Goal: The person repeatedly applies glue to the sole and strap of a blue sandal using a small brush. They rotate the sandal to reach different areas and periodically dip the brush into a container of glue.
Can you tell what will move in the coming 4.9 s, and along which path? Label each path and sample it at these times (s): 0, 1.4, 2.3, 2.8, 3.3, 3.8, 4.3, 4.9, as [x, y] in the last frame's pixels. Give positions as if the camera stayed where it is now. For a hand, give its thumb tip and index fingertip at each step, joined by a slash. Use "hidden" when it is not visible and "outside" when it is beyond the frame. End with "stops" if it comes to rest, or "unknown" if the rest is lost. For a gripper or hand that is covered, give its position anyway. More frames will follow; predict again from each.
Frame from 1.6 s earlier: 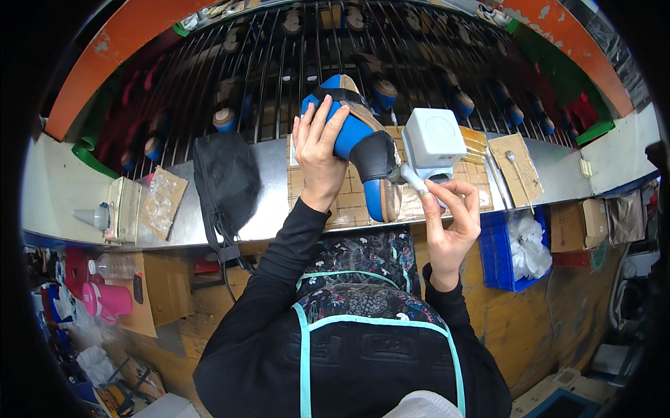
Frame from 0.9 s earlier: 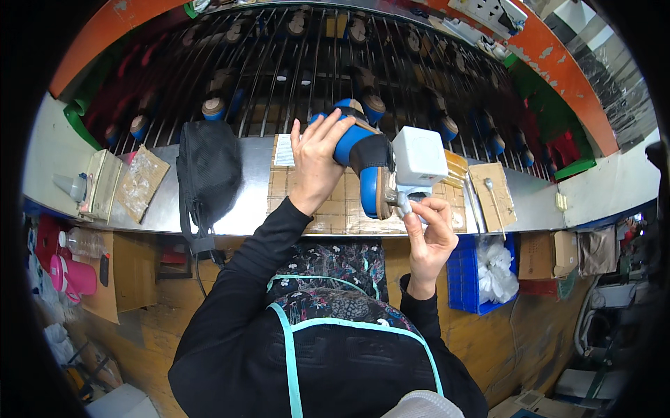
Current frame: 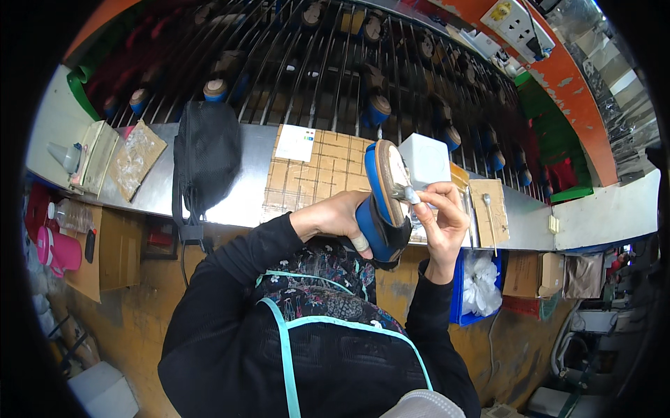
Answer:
blue sandal with black straps: [385, 201] [299, 192] [354, 201] [347, 200] [351, 194] [335, 196] [332, 196] [332, 185]
small white glue brush: [412, 195] [422, 223] [381, 195] [378, 170] [397, 173] [362, 192] [358, 186] [357, 218]
left hand: [367, 258]/[384, 225] [260, 141]/[346, 169] [348, 194]/[354, 187] [344, 194]/[349, 188] [341, 154]/[362, 169] [324, 166]/[342, 171] [323, 167]/[337, 172] [324, 150]/[339, 152]
right hand: [412, 206]/[416, 193] [432, 229]/[432, 230] [390, 209]/[397, 197] [391, 182]/[396, 171] [402, 190]/[406, 178] [372, 205]/[375, 194] [371, 201]/[376, 189] [372, 228]/[374, 216]

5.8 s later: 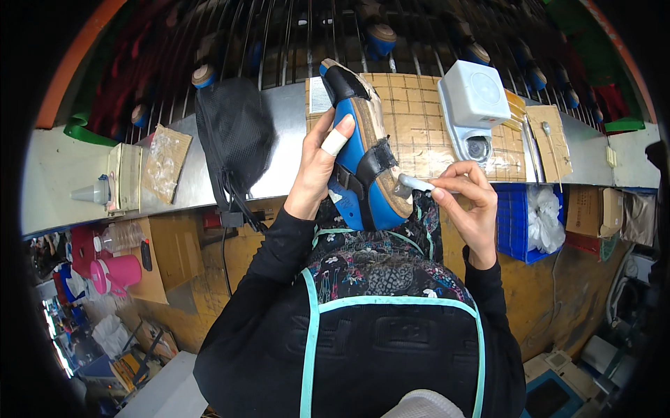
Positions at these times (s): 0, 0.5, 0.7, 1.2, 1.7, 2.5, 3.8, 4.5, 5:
blue sandal with black straps: [361, 148] [358, 145] [361, 142] [380, 149] [384, 209] [405, 227] [397, 203] [374, 120] [329, 87]
small white glue brush: [417, 184] [409, 173] [416, 180] [425, 168] [393, 180] [416, 189] [436, 165] [420, 68] [355, 109]
left hand: [350, 120]/[351, 105] [347, 117]/[346, 102] [345, 108]/[353, 99] [361, 95]/[384, 104] [371, 161]/[421, 194] [381, 184]/[403, 173] [382, 162]/[423, 183] [327, 107]/[375, 99] [282, 69]/[328, 60]
right hand: [433, 192]/[432, 179] [429, 181]/[429, 169] [430, 187]/[430, 174] [436, 174]/[437, 159] [410, 178]/[403, 162] [433, 180]/[427, 166] [457, 168]/[452, 158] [442, 94]/[446, 81] [394, 114]/[393, 98]

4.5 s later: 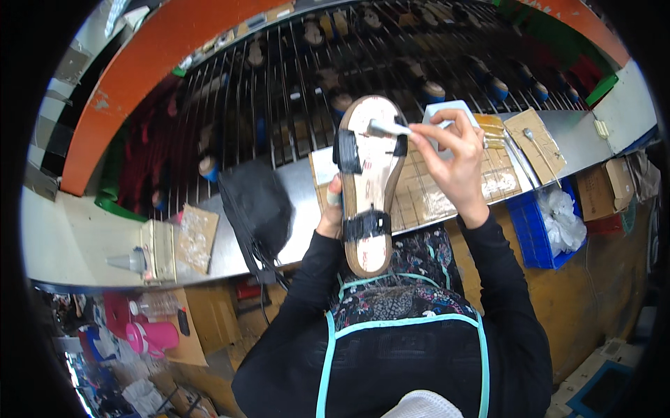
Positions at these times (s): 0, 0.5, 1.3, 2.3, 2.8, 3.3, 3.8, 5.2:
blue sandal with black straps: [370, 180] [328, 158] [265, 136] [258, 136] stops
blue sandal with black straps: [338, 96] [338, 96] [338, 96] [351, 169] [348, 172] [367, 192] [423, 183] [402, 193]
small white glue brush: [392, 127] [349, 175] [361, 101] [480, 177] [475, 182] [477, 190] [459, 185] [439, 152]
left hand: [328, 178]/[368, 161] [287, 150]/[323, 135] [253, 149]/[265, 143] [348, 196]/[352, 156] [375, 197]/[300, 150] [312, 166]/[333, 141] [421, 182]/[411, 164] [404, 195]/[402, 191]
right hand: [414, 144]/[415, 132] [381, 172]/[377, 159] [354, 111]/[365, 119] [476, 177]/[477, 181] [487, 190]/[491, 191] [486, 190]/[483, 200] [469, 196]/[477, 185] [458, 163]/[464, 149]

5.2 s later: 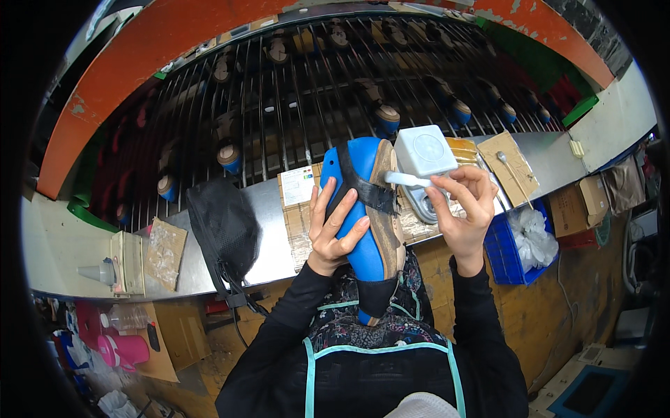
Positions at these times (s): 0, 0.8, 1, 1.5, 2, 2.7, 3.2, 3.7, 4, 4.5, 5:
blue sandal with black straps: [368, 225] [363, 214] [354, 211] [349, 209] [343, 206] [346, 188] [332, 180] [334, 181] [342, 174] [351, 161] [348, 161]
small white glue brush: [408, 180] [406, 191] [402, 212] [384, 189] [388, 202] [397, 233] [394, 231] [392, 204] [399, 217] [415, 220] [410, 196]
left hand: [372, 222]/[369, 219] [367, 208]/[361, 199] [359, 202]/[352, 196] unknown
right hand: [427, 191]/[434, 178] [425, 198]/[430, 183] [419, 218]/[421, 205] [414, 205]/[421, 192] [410, 210]/[415, 194] [415, 230]/[421, 216] [404, 242]/[403, 230] [407, 216]/[412, 204] [410, 225]/[413, 213] [420, 232]/[423, 220] [420, 210]/[426, 198]

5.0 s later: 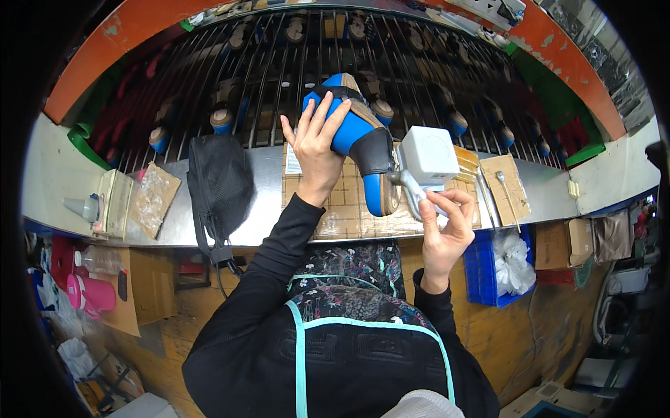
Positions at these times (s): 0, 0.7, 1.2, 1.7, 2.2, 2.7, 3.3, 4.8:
blue sandal with black straps: [359, 142] [392, 154] [393, 187] [387, 219] [327, 199] [337, 199] [362, 203] [355, 192]
small white glue brush: [412, 185] [427, 160] [418, 173] [421, 210] [439, 207] [435, 210] [390, 189] [381, 201]
left hand: [348, 131]/[349, 102] [382, 181]/[383, 141] [383, 243]/[398, 209] [377, 268]/[395, 239] [285, 160]/[349, 168] [306, 170]/[338, 178] [352, 201]/[363, 187] [337, 160]/[362, 167]
right hand: [419, 200]/[427, 190] [431, 170]/[439, 159] [421, 183]/[426, 171] [431, 213]/[435, 203] [450, 217]/[452, 217] [440, 217]/[438, 220] [401, 202]/[407, 190] [395, 213]/[396, 206]

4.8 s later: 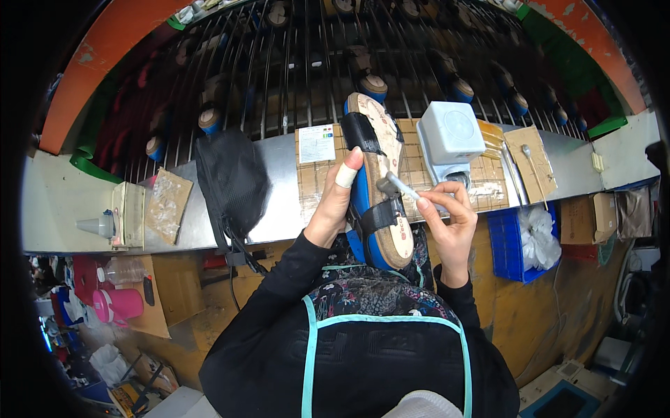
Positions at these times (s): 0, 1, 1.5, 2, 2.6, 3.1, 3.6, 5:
blue sandal with black straps: [375, 180] [366, 174] [366, 168] [369, 171] [373, 176] [375, 189] [363, 195] [363, 185]
small white glue brush: [404, 188] [395, 187] [402, 183] [405, 206] [406, 217] [417, 175] [400, 193] [409, 224]
left hand: [352, 148]/[380, 151] [344, 146]/[364, 146] [348, 138]/[365, 141] [351, 133]/[371, 140] [358, 141]/[374, 143] [357, 157]/[381, 151] [334, 157]/[368, 155] [347, 132]/[365, 138]
right hand: [419, 201]/[421, 192] [413, 198]/[418, 186] [421, 196]/[426, 183] [421, 211]/[425, 198] [425, 223]/[426, 208] [429, 185]/[431, 174] [416, 207]/[416, 196] [420, 228]/[425, 214]

